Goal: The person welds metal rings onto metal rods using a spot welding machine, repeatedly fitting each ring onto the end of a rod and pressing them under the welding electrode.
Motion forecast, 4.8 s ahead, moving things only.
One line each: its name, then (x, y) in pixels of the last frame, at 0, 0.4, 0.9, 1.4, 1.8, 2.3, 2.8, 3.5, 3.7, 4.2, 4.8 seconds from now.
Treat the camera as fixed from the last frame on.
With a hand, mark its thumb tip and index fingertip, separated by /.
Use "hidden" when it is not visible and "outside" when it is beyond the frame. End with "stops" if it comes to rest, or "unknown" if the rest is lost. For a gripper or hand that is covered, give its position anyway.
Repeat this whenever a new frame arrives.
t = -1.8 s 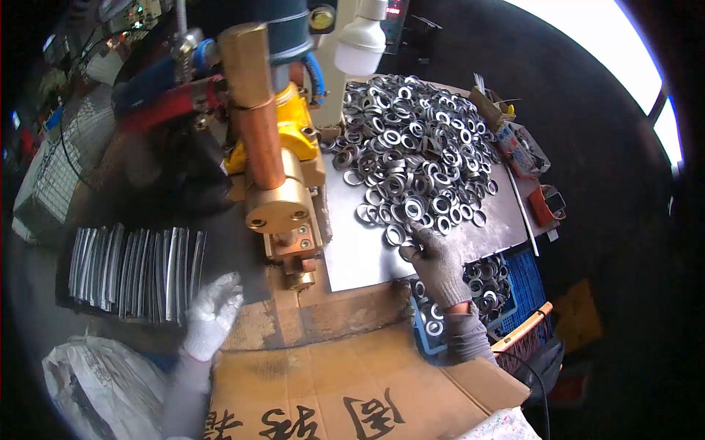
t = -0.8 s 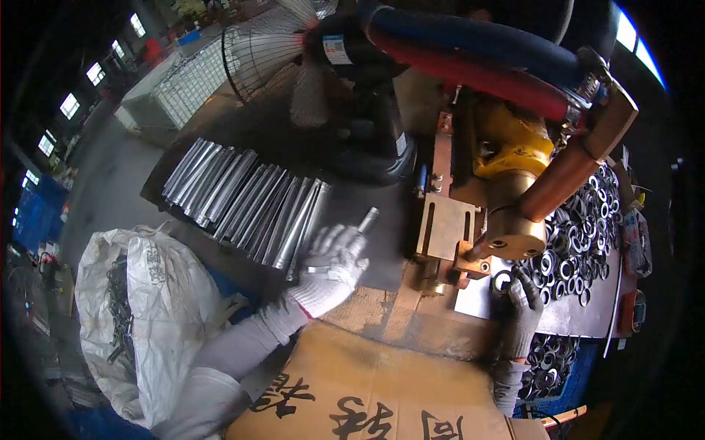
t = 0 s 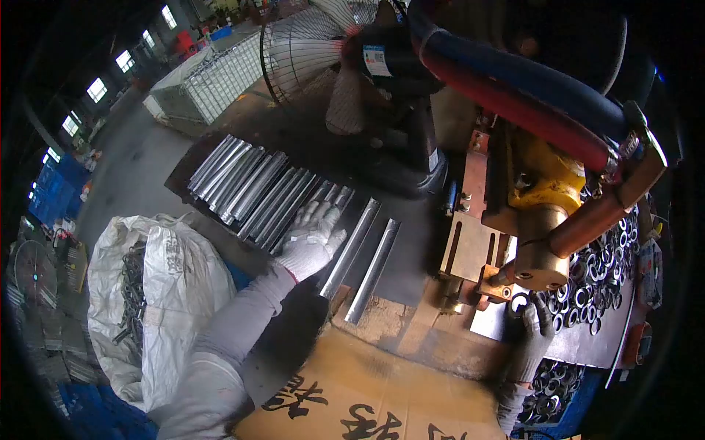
flat metal rod: (372, 271) (372, 271) (369, 260) (378, 238) (392, 265) (394, 263) (392, 266) (403, 276) (422, 284) (427, 278) (425, 278)
flat metal rod: (350, 247) (356, 249) (367, 246) (378, 242) stops
metal ring: (519, 302) (519, 302) (519, 302) (519, 302) (519, 302) (519, 302) (501, 315) (494, 303) (485, 302) (474, 302) (470, 304)
left hand: (340, 233)/(334, 208) (347, 238)/(344, 217) (373, 273)/(375, 249) (372, 246)/(375, 237) (402, 276)/(401, 254) (408, 278)/(404, 253) (408, 283)/(406, 255) (419, 300)/(430, 263) (430, 307)/(443, 268) (438, 297)/(449, 261) (436, 300)/(444, 266)
right hand: (532, 307)/(533, 296) (531, 308)/(534, 295) (524, 311)/(529, 299) (523, 330)/(531, 309) (517, 329)/(524, 300) (518, 335)/(531, 308) (507, 332)/(510, 303) (495, 329)/(508, 293) (488, 327)/(503, 287) (476, 317)/(483, 280) (469, 320)/(483, 282)

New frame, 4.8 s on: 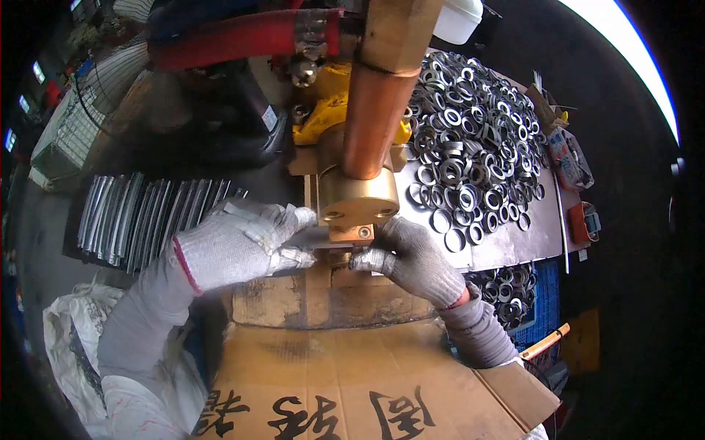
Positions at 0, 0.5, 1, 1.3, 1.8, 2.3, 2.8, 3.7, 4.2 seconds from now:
flat metal rod: (291, 241) (289, 239) (280, 265) (271, 264) (272, 264) (271, 266) (269, 272) (269, 266) (284, 260)
flat metal rod: (237, 200) (237, 200) (237, 200) (237, 200) (215, 237) (211, 239) (213, 242) (208, 237) (232, 235)
left hand: (305, 261)/(300, 221) (304, 263)/(293, 226) (290, 272)/(292, 254) (223, 236)/(221, 227) (227, 242)/(218, 230) (232, 242)/(220, 231) (241, 248)/(234, 237) (227, 234)/(219, 226) (261, 248)/(261, 203)

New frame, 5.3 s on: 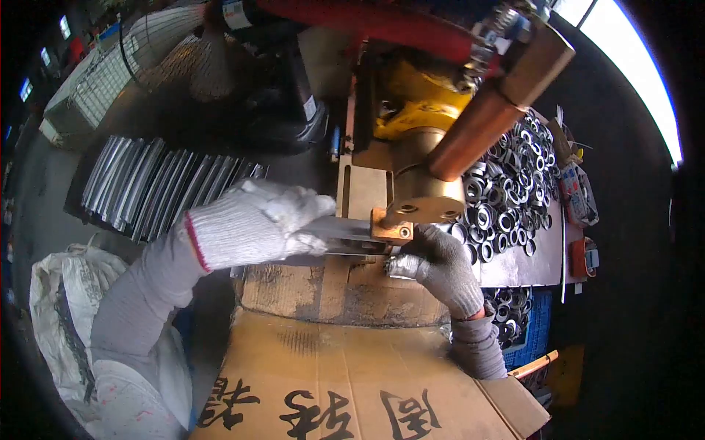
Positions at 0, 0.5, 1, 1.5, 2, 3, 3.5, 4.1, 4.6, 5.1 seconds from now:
flat metal rod: (325, 253) (326, 252) (339, 255) (284, 259) (298, 225) (339, 245) hidden hidden hidden hidden
flat metal rod: (314, 228) (321, 228) (355, 251) (303, 252) (305, 219) (340, 238) (330, 236) (323, 229) (332, 237) (341, 240)
metal ring: (393, 249) (392, 249) (389, 316) (286, 313) hidden hidden hidden hidden hidden hidden
metal ring: (470, 255) (470, 255) (470, 255) (470, 254) (451, 254) (433, 254) stops
left hand: (317, 251)/(324, 209) (314, 244)/(322, 207) (317, 244)/(295, 189) (308, 229)/(314, 216) (303, 235)/(306, 203) (337, 236)/(341, 213) (321, 246)/(324, 226) (316, 235)/(317, 214) (320, 245)/(323, 213) (330, 240)/(340, 211)
right hand: (389, 268)/(393, 230) (402, 278)/(405, 236) (368, 289)/(364, 286) (467, 259)/(478, 243) (457, 260)/(459, 242) (437, 264)/(440, 247) (427, 347)/(411, 324) (418, 353)/(398, 335) (470, 264)/(465, 240) (437, 269)/(436, 245)

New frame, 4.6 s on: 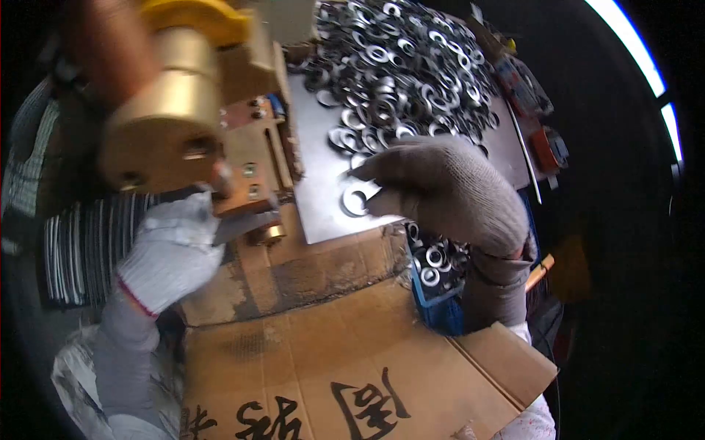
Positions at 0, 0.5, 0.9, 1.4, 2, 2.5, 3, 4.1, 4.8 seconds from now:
flat metal rod: (222, 229) (224, 231) (228, 228) (223, 225) (224, 224) (208, 221) (201, 217) (195, 225) (196, 229)
metal ring: (356, 201) (350, 203) (350, 203) (295, 199) (284, 213) (283, 213) (280, 214) (275, 216) (272, 218)
metal ring: (360, 164) (360, 164) (360, 164) (360, 164) (360, 164) (360, 164) (360, 164) (360, 164) (355, 179)
left hand: (213, 243)/(205, 207) (212, 236)/(213, 200) (215, 247)/(207, 214) (207, 224)/(210, 200) (210, 223)/(216, 197) (225, 247)/(220, 193) (221, 247)/(209, 195) (203, 257)/(176, 205) (188, 258)/(180, 208)
right hand: (377, 207)/(360, 177) (361, 217)/(350, 190) (351, 223)/(351, 189) (298, 231)/(292, 175) (273, 248)/(267, 182) (271, 242)/(270, 179) (275, 240)/(268, 173) (378, 156)/(380, 132) (349, 192)/(356, 163)

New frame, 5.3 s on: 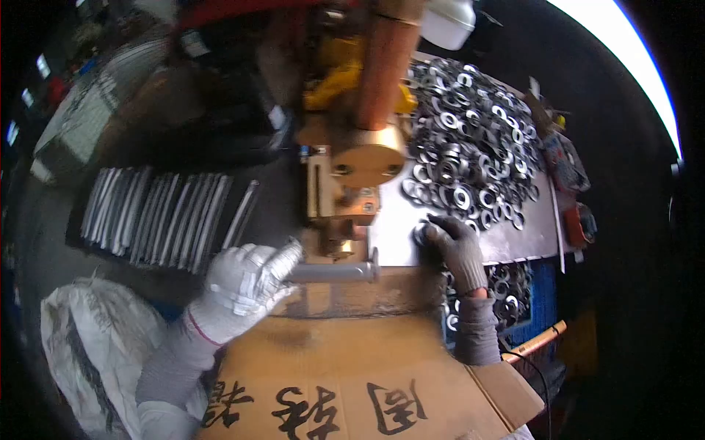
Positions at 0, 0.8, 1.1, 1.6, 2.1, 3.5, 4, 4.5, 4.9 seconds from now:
flat metal rod: (238, 220) (236, 225) (243, 218) (275, 224) (297, 229) (294, 225) (298, 228) (270, 249) (273, 242)
metal ring: (424, 232) (416, 237) (412, 236) (407, 239) (369, 231) (368, 231) (371, 233) (356, 230) (358, 231)
left hand: (286, 292)/(292, 250) (241, 232)/(225, 218) (242, 220)/(238, 212) (288, 237)/(289, 198) (309, 243)/(308, 206) (309, 247)/(304, 212) (313, 241)/(305, 219) (222, 231)/(217, 217) (238, 241)/(235, 230)
right hand: (432, 229)/(433, 220) (421, 235)/(419, 222) (418, 237)/(416, 220) (415, 252)/(407, 223) (361, 251)/(361, 208) (355, 248)/(359, 206) (357, 251)/(362, 206) (357, 246)/(355, 212) (357, 247)/(354, 214)

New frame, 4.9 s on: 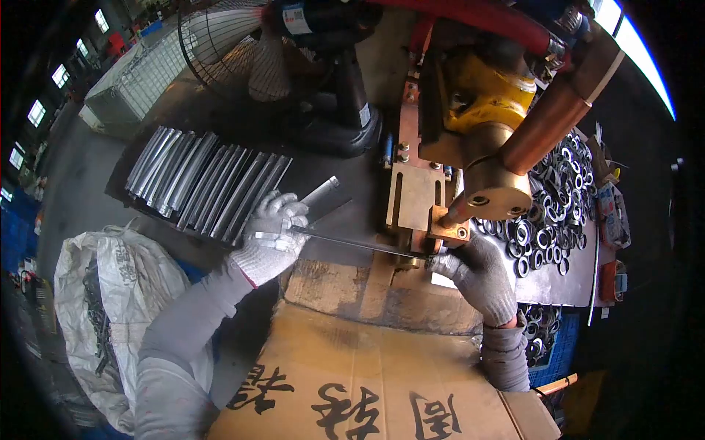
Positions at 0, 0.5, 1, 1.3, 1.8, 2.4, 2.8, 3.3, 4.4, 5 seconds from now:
flat metal rod: (350, 243) (357, 248) (376, 247) (386, 248) (371, 250) (382, 276) (359, 258) (367, 234) (393, 245) (394, 245)
flat metal rod: (295, 209) (325, 194) (362, 226) (377, 226) (378, 227) (411, 274) (407, 258) (396, 230) (412, 239) (415, 237)
metal ring: (436, 250) (438, 249) (443, 248) (439, 249) (438, 253) (436, 328) (376, 329) hidden hidden hidden
metal ring: hidden hidden hidden hidden hidden hidden hidden (481, 249) (467, 260) (445, 250)
left hand: (304, 231)/(303, 220) (338, 211)/(348, 173) (387, 250)/(388, 216) (385, 251)/(384, 218) (363, 241)/(378, 208) (376, 270)/(414, 241) (376, 228)/(389, 225) (380, 244)/(383, 215) (389, 236)/(401, 212) (389, 231)/(389, 219)
right hand: (433, 265)/(435, 232) (431, 264)/(436, 229) (430, 268)/(437, 234) (430, 269)/(434, 239) (436, 278)/(445, 238) (417, 296)/(408, 290) (428, 295)/(427, 272) (499, 240)/(496, 231) (470, 276)/(469, 245) (434, 266)/(436, 226)

